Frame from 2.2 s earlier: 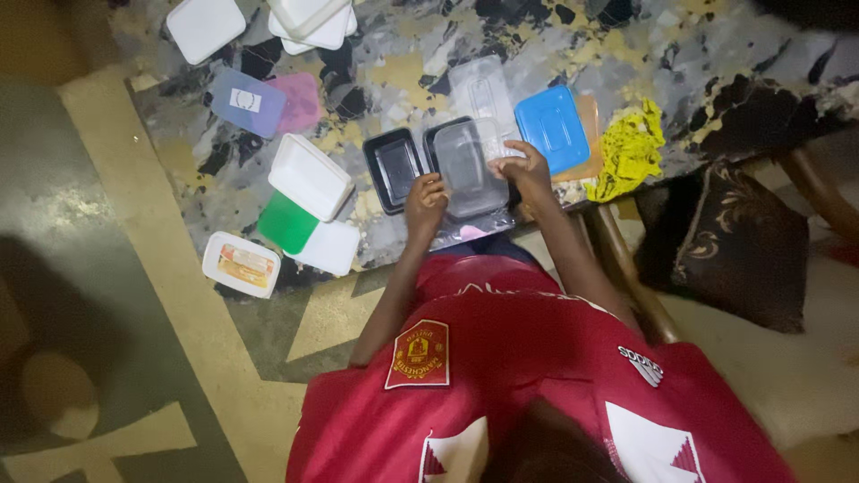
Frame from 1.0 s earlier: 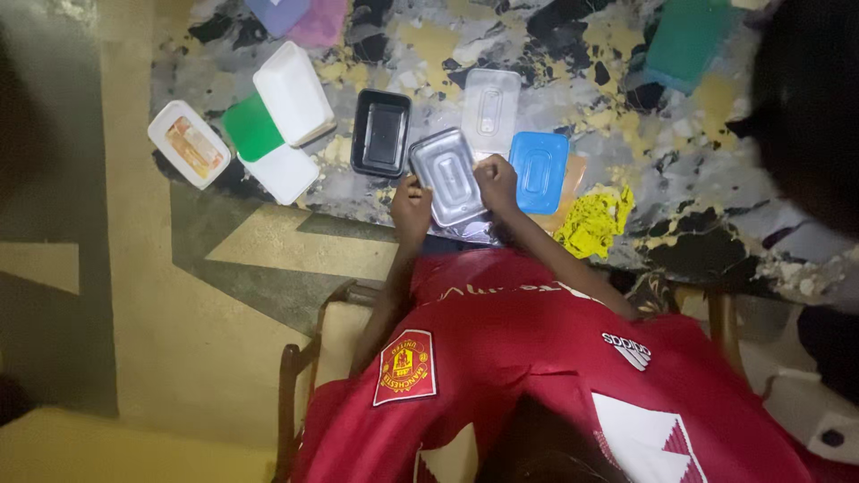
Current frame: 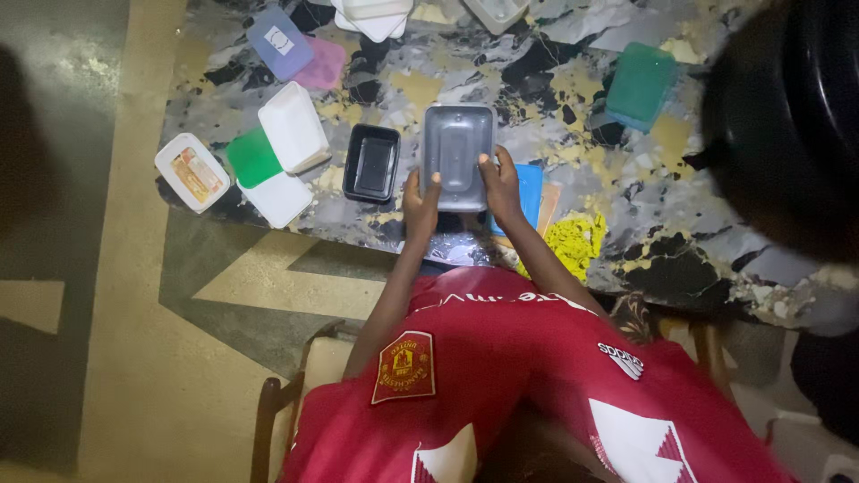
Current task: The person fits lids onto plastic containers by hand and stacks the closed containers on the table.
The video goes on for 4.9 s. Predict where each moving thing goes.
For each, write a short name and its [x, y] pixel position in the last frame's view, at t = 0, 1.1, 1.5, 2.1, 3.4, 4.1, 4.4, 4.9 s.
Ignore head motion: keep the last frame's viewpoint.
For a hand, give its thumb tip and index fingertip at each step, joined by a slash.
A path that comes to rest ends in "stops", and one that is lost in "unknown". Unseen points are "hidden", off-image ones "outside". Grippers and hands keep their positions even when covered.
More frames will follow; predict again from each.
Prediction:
black plastic container: [458, 160] [294, 253] [151, 298] [5, 174] outside outside outside outside
clear embossed lid: [458, 157] [295, 251] [149, 297] [4, 173] outside outside outside outside
left hand: [435, 174]/[420, 164] [258, 262]/[248, 247] [108, 320]/[127, 308] outside outside outside outside outside
right hand: [481, 158]/[481, 148] [293, 210]/[287, 199] [136, 249]/[144, 248] [8, 123]/[17, 129] outside outside outside outside

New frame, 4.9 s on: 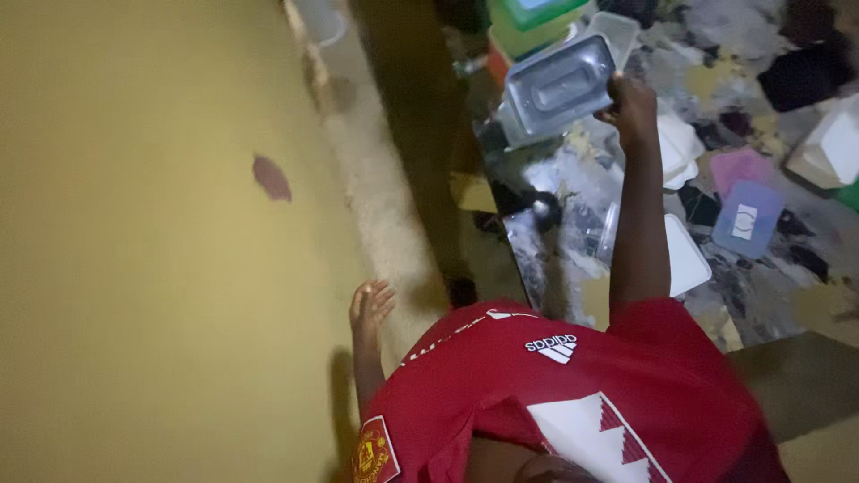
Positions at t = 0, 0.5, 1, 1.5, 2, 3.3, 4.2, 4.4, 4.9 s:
black plastic container: [558, 90] [558, 65] [566, 56] stops
clear embossed lid: [558, 87] [558, 63] [568, 55] stops
clear embossed lid: [613, 231] [613, 231] [613, 231] [613, 231] [613, 231] hidden [625, 319] [596, 286] [599, 247]
left hand: [368, 285]/[374, 277] [376, 168]/[384, 169] [420, 106]/[428, 113] [549, 213]/[555, 218] [579, 285]/[577, 286] [688, 323]/[683, 323] [649, 389]/[614, 375] [587, 395]/[557, 376] [484, 387]/[479, 377]
right hand: [623, 67]/[610, 90] [613, 52]/[606, 63] [604, 201]/[592, 207] [577, 390]/[569, 388] outside [777, 381]/[780, 348] [749, 367]/[745, 361] [694, 331]/[692, 330] [623, 292]/[628, 284]

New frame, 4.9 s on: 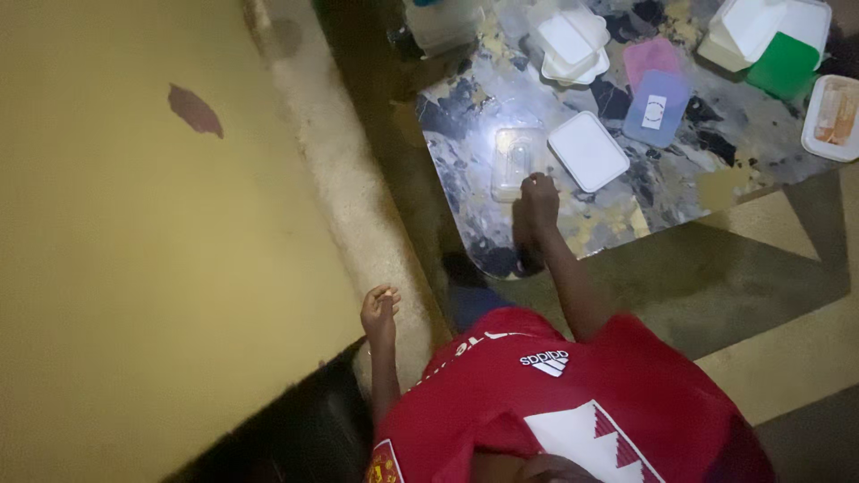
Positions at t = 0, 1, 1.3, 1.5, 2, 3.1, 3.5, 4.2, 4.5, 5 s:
plain translucent lid: hidden hidden hidden outside [557, 107] [813, 348] outside outside outside outside
clear embossed lid: [517, 164] hidden hidden hidden hidden [607, 157] hidden hidden hidden hidden
left hand: [388, 291]/[387, 286] [268, 84]/[275, 89] [275, 19]/[282, 24] [306, 12]/[314, 18] [403, 104]/[408, 110] [729, 305]/[723, 309] outside outside outside outside
right hand: [526, 197]/[528, 188] outside outside [510, 1]/[516, 6] [511, 158]/[520, 157] [750, 389]/[777, 399] outside outside outside outside

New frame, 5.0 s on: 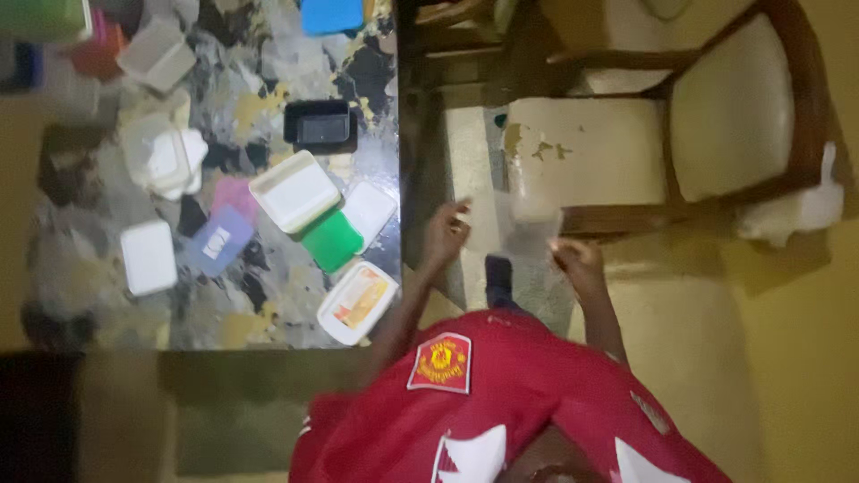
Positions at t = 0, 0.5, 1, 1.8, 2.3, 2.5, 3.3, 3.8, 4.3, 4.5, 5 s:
black plastic container: [321, 126] [321, 126] [321, 126] [321, 106] [297, 78] [277, 65] [238, 17] [228, 3] [261, 54] [295, 74] [287, 91]
plain translucent lid: [517, 227] [397, 108] [332, 110] [320, 105] [296, 76] [277, 65] [239, 22] [228, 10] [258, 58] [295, 74] [303, 90]
left hand: [466, 227]/[470, 201] [380, 148]/[355, 130] [295, 103]/[289, 97] [324, 115]/[312, 120] [301, 81]/[302, 92] [284, 64]/[296, 76] [255, 28]/[237, 47] [251, 13]/[243, 31] [272, 65]/[270, 78] [302, 73]/[296, 73] [304, 84]/[302, 90]
right hand: [555, 247]/[552, 247] [432, 77]/[430, 75] [356, 80]/[341, 74] [327, 82]/[323, 83] [298, 42]/[298, 48] [278, 27]/[278, 32] outside outside [250, 3]/[255, 15] [285, 42]/[298, 48] [290, 55]/[304, 62]

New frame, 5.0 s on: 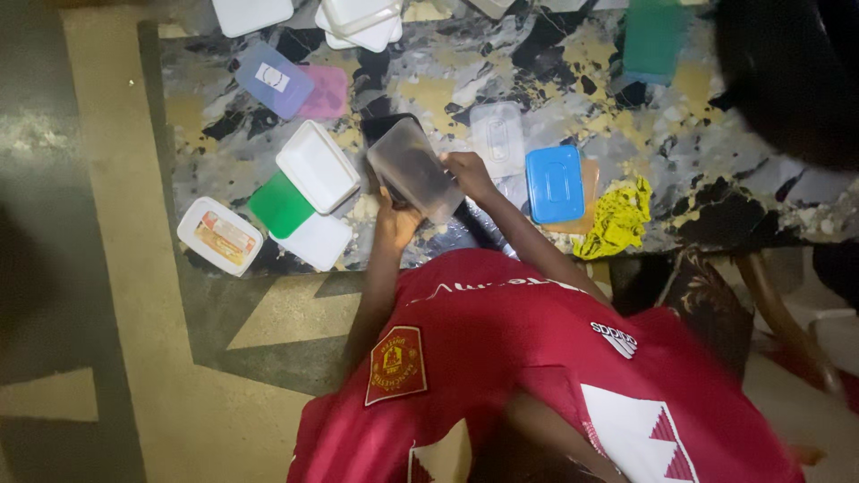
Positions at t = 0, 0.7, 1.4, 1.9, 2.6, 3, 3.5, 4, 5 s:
black plastic container: [399, 158] [320, 194] [405, 168] [400, 160] [393, 174] [424, 147] [453, 135] [443, 136] [472, 158]
plain translucent lid: [416, 170] [406, 104] [394, 117] stops
translucent embossed lid: [498, 138] [498, 138] [498, 138] [488, 129] [484, 130] [468, 129] [473, 128] [444, 132] [470, 176]
left hand: [383, 189]/[407, 174] [291, 232]/[324, 201] [367, 183]/[403, 177] [363, 178]/[401, 170] [361, 200]/[393, 186] [408, 177]/[402, 158] [462, 170]/[441, 139] [437, 161]/[429, 146] [462, 195]/[445, 162]
right hand: [444, 157]/[444, 171] [420, 138]/[418, 121] [479, 162]/[515, 138] [483, 160]/[505, 145] [490, 170]/[509, 106] [475, 165]/[487, 117] [470, 175]/[491, 113] [456, 187]/[494, 106] [494, 151]/[491, 116]

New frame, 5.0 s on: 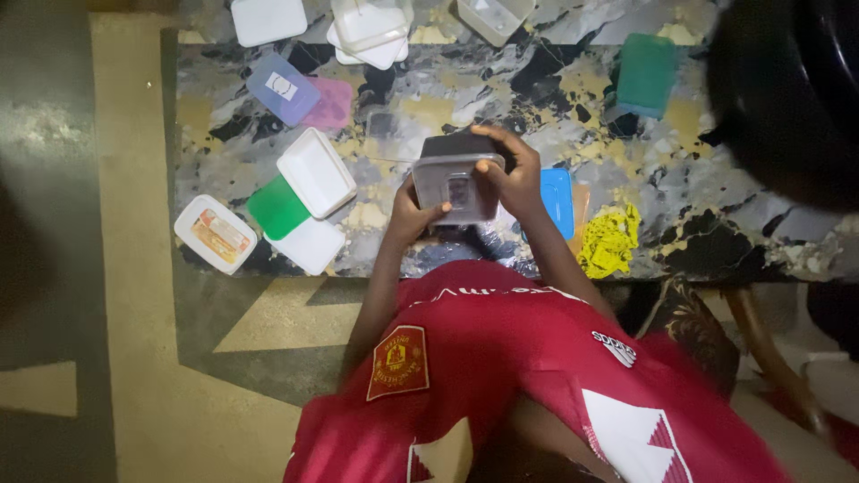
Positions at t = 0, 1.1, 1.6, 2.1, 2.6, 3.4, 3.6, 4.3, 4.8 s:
black plastic container: [460, 172] [420, 168] [412, 200] stops
translucent embossed lid: [458, 189] [498, 156] hidden hidden hidden hidden hidden hidden hidden
left hand: [449, 207]/[436, 174] [389, 189]/[424, 186] [377, 225]/[392, 226] [367, 257]/[377, 252] [276, 294]/[291, 286] [67, 269]/[95, 260] [10, 235]/[45, 230] outside outside
right hand: [477, 164]/[477, 132] [551, 137]/[550, 134] [494, 192]/[494, 190] [446, 219]/[447, 210] [320, 264]/[317, 252] [176, 159]/[172, 150] [137, 132]/[131, 119] [108, 48]/[112, 39] outside

